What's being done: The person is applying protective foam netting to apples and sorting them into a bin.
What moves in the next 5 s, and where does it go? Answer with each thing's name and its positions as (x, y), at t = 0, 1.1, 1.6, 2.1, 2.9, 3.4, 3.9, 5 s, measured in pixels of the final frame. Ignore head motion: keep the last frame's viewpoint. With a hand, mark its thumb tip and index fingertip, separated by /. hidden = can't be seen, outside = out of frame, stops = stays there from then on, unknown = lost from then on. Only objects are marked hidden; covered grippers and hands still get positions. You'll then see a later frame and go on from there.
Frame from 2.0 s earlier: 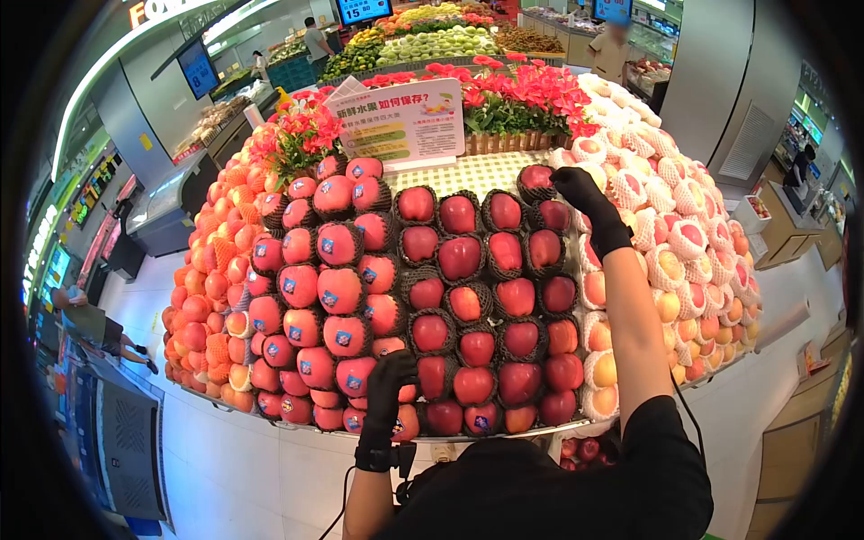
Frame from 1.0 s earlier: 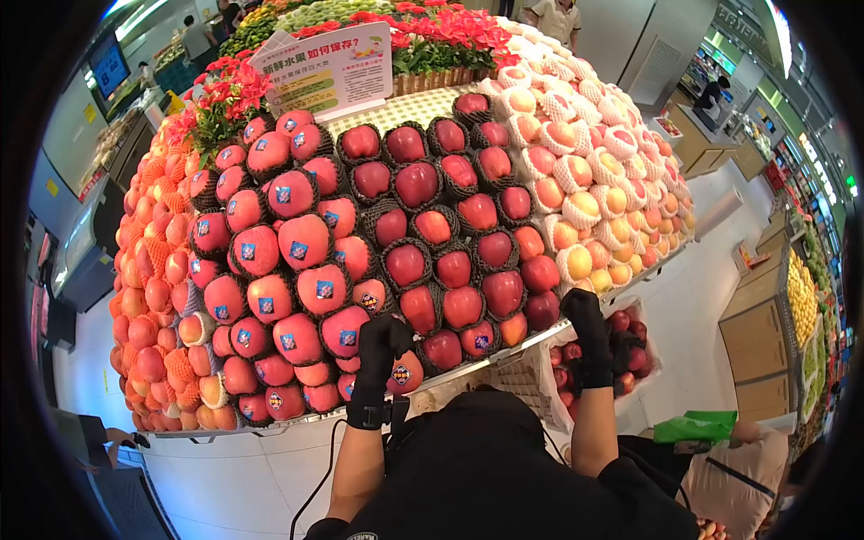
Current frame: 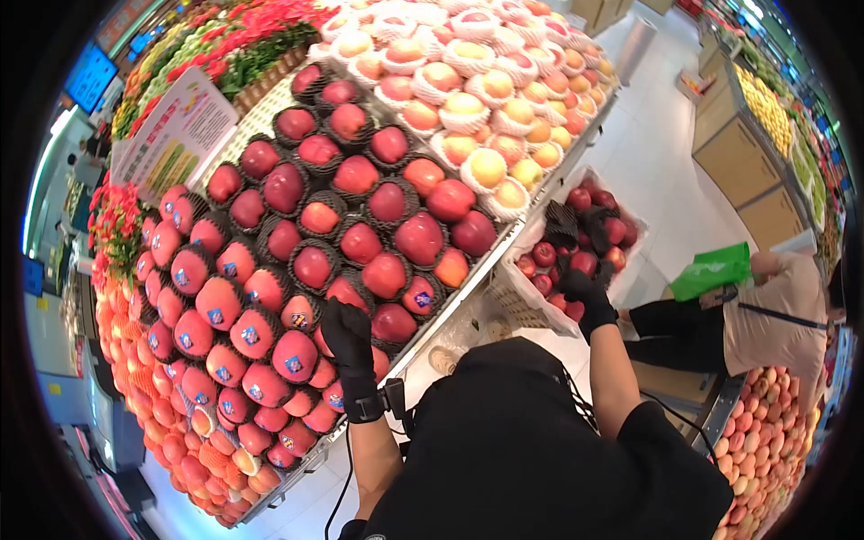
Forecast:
black foam net sleeve: hidden (604, 270) (602, 263) (555, 193) (441, 254) (451, 252) (462, 282) (463, 278)
left hand: (334, 301)/(341, 324) (404, 269)/(422, 282) (403, 274)/(422, 282) (426, 267)/(434, 259) (416, 255)/(411, 245) (431, 264)/(415, 245) (440, 276)/(448, 272) (452, 283)/(447, 256)
right hand: (558, 286)/(558, 288) (604, 271)/(619, 268) (614, 249)/(615, 249) (583, 202)/(575, 198) (481, 219)/(468, 212) (462, 228)/(461, 231) (485, 261)/(473, 239) (610, 274)/(610, 279)

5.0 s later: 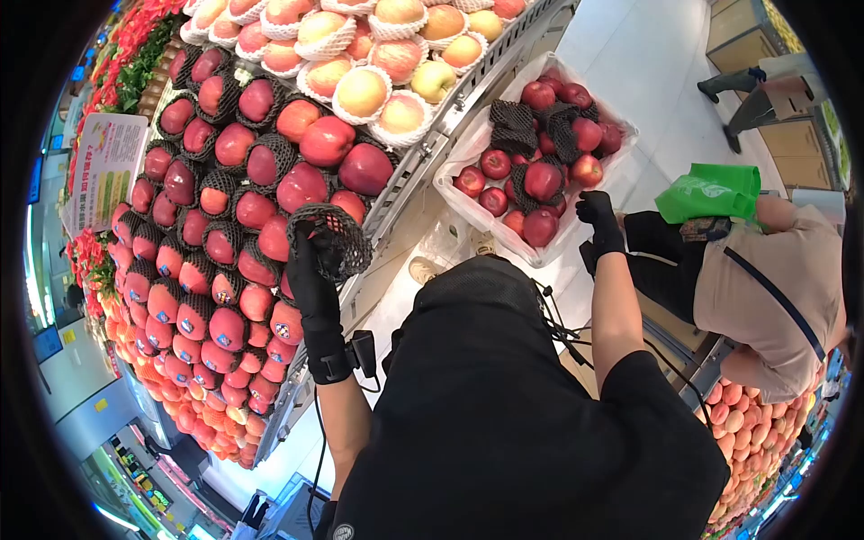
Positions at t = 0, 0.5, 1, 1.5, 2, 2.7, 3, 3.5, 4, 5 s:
black foam net sleeve: (331, 242) (345, 238) (338, 240) (314, 240) (267, 254) (213, 277) (203, 285) (203, 302) (190, 305) (183, 310)
large dark red apple: (540, 227) (538, 226) (537, 223) (515, 144) (395, 152) (258, 220) (236, 233) (235, 248) (225, 253) (202, 259)
left hand: (318, 250)/(306, 223) (325, 241)/(322, 221) (319, 244)/(316, 223) (287, 243)/(303, 230) (245, 261)/(254, 245) (218, 275)/(210, 265) (214, 283)/(207, 265) (213, 301)/(211, 285) (200, 309)/(196, 291) (190, 312)/(183, 294)
right hand: (579, 190)/(578, 197) (535, 234)/(548, 209) (528, 234)/(542, 201) (519, 154)/(515, 136) (360, 201)/(368, 142) (223, 230)/(221, 229) (212, 276)/(197, 253) (208, 259)/(211, 254) (198, 280)/(200, 262) (190, 301)/(176, 273)

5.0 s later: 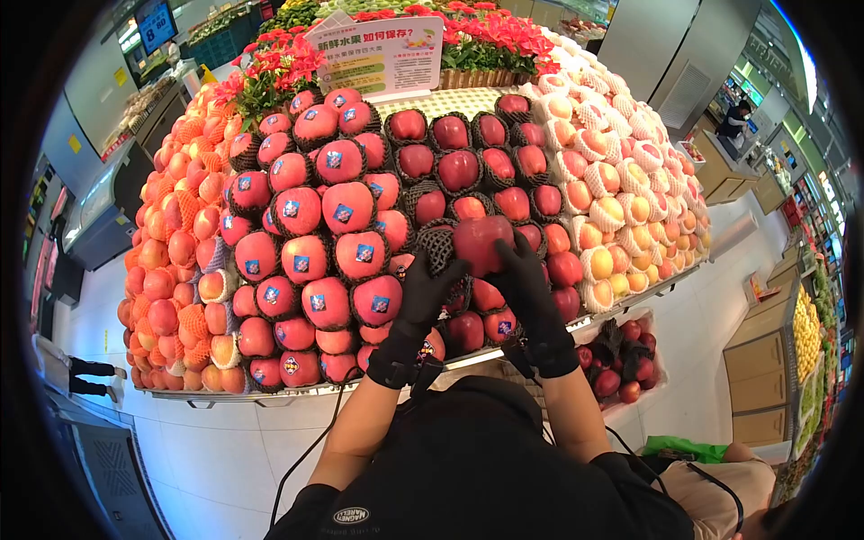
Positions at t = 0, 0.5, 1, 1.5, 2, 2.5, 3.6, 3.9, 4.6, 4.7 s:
black foam net sleeve: (436, 250) (436, 252) (439, 252) (425, 257) (423, 253) (425, 253) (425, 258) (419, 268) (430, 263) (428, 264)
large dark red apple: (482, 244) (476, 245) (484, 248) (468, 248) (469, 248) (469, 244) (471, 248) (457, 252) (479, 279) (480, 276)
left hand: (458, 263)/(453, 243) (449, 260)/(455, 249) (463, 266)/(457, 246) (443, 262)/(447, 249) (454, 266)/(447, 244) (439, 259)/(448, 251) (448, 267)/(448, 251) (451, 277)/(449, 257) (480, 306)/(458, 247) (478, 310)/(456, 249)
right hand: (485, 261)/(492, 231) (504, 246)/(487, 233) (493, 248)/(499, 224) (493, 260)/(483, 237) (492, 246)/(489, 227) (494, 252)/(479, 234) (495, 254)/(492, 231) (496, 259)/(491, 233) (505, 312)/(501, 241) (502, 310)/(501, 240)

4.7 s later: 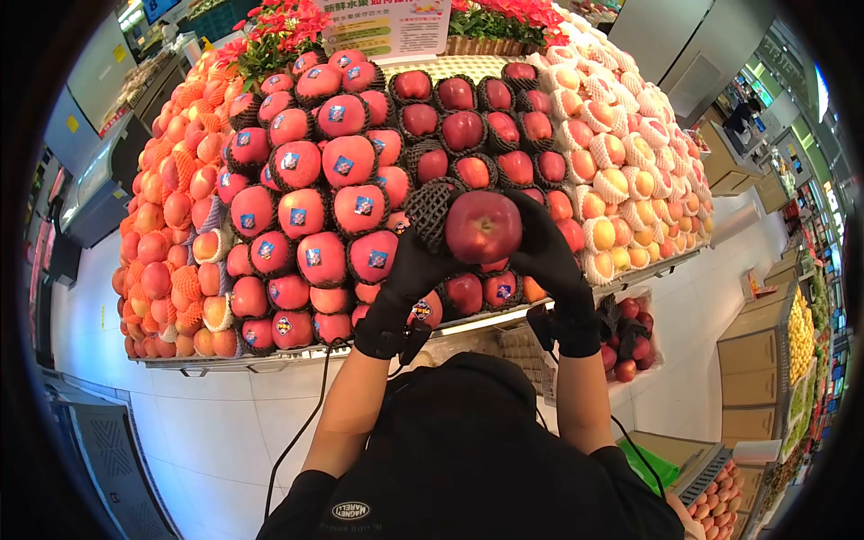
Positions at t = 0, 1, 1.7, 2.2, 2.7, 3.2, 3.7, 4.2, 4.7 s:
black foam net sleeve: (429, 212) (415, 215) (445, 250) (448, 251) (435, 202) (465, 192) (504, 193) (524, 195) (537, 185)
large dark red apple: (483, 227) (466, 225) (457, 208) (453, 200) (489, 208) (541, 184) (534, 198) (579, 189) (577, 191)
left hand: (480, 262)/(459, 199) (458, 250)/(440, 198) (420, 200)/(448, 198) (418, 201)/(447, 202) (463, 213)/(456, 193) (445, 180)/(470, 195) (497, 175)/(495, 164) (513, 171)/(518, 166) (531, 170)/(533, 167)
right hand: (505, 263)/(506, 191) (486, 237)/(482, 188) (490, 195)/(476, 209) (487, 192)/(475, 197) (508, 187)/(485, 188) (561, 180)/(532, 171) (562, 185)/(528, 181) (593, 193)/(574, 169) (581, 199)/(572, 173)

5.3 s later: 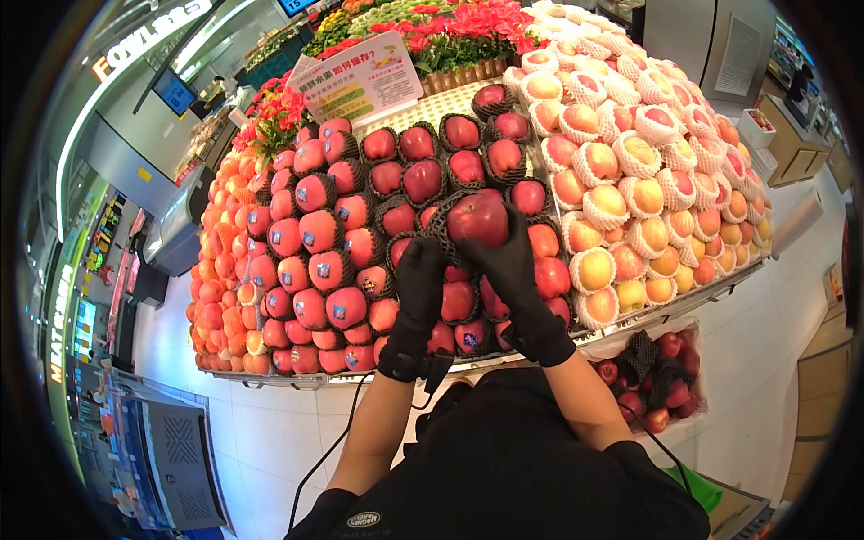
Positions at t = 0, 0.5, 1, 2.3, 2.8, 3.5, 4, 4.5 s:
black foam net sleeve: (440, 227) (448, 230) (443, 212) (461, 297) (466, 315) (458, 295) (460, 301) (451, 294)
large dark red apple: (478, 223) (473, 228) (444, 240) (457, 268) (461, 282) (454, 264) (457, 268) (448, 261)
left hand: (434, 243)/(442, 253) (427, 240)/(432, 228) (427, 244)/(434, 226) (438, 271)/(435, 247) (442, 285)/(442, 257) (438, 275)/(425, 240) (444, 284)/(428, 240) (428, 277)/(423, 245)
right hand: (461, 244)/(497, 203) (452, 256)/(480, 201) (472, 245)/(479, 206) (460, 228)/(459, 223) (468, 242)/(466, 234) (477, 242)/(475, 222) (484, 242)/(480, 230) (490, 234)/(487, 206)

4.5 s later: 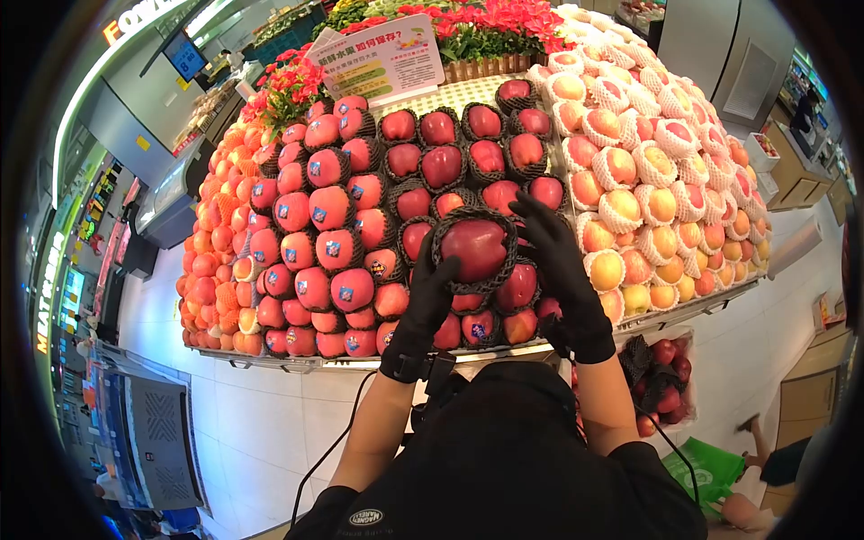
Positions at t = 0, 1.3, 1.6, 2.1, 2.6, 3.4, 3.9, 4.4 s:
black foam net sleeve: (474, 282) (500, 225) (498, 220) (493, 214) (481, 220) (466, 257) (454, 229) (421, 227)
large dark red apple: (474, 248) (503, 254) (500, 249) (492, 246) (479, 247) (469, 251) (472, 229) (436, 228)
left hand: (454, 262)/(447, 230) (462, 245)/(470, 221) (463, 249)/(466, 220) (482, 253)/(463, 214) (473, 248)/(456, 219) (482, 254)/(460, 222) (437, 244)/(433, 215) (419, 253)/(415, 220)
right hand: (526, 224)/(521, 196) (514, 265)/(513, 215) (506, 258)/(514, 210) (498, 252)/(510, 206) (519, 233)/(523, 234) (477, 284)/(463, 209) (455, 250)/(469, 197) (414, 249)/(434, 196)

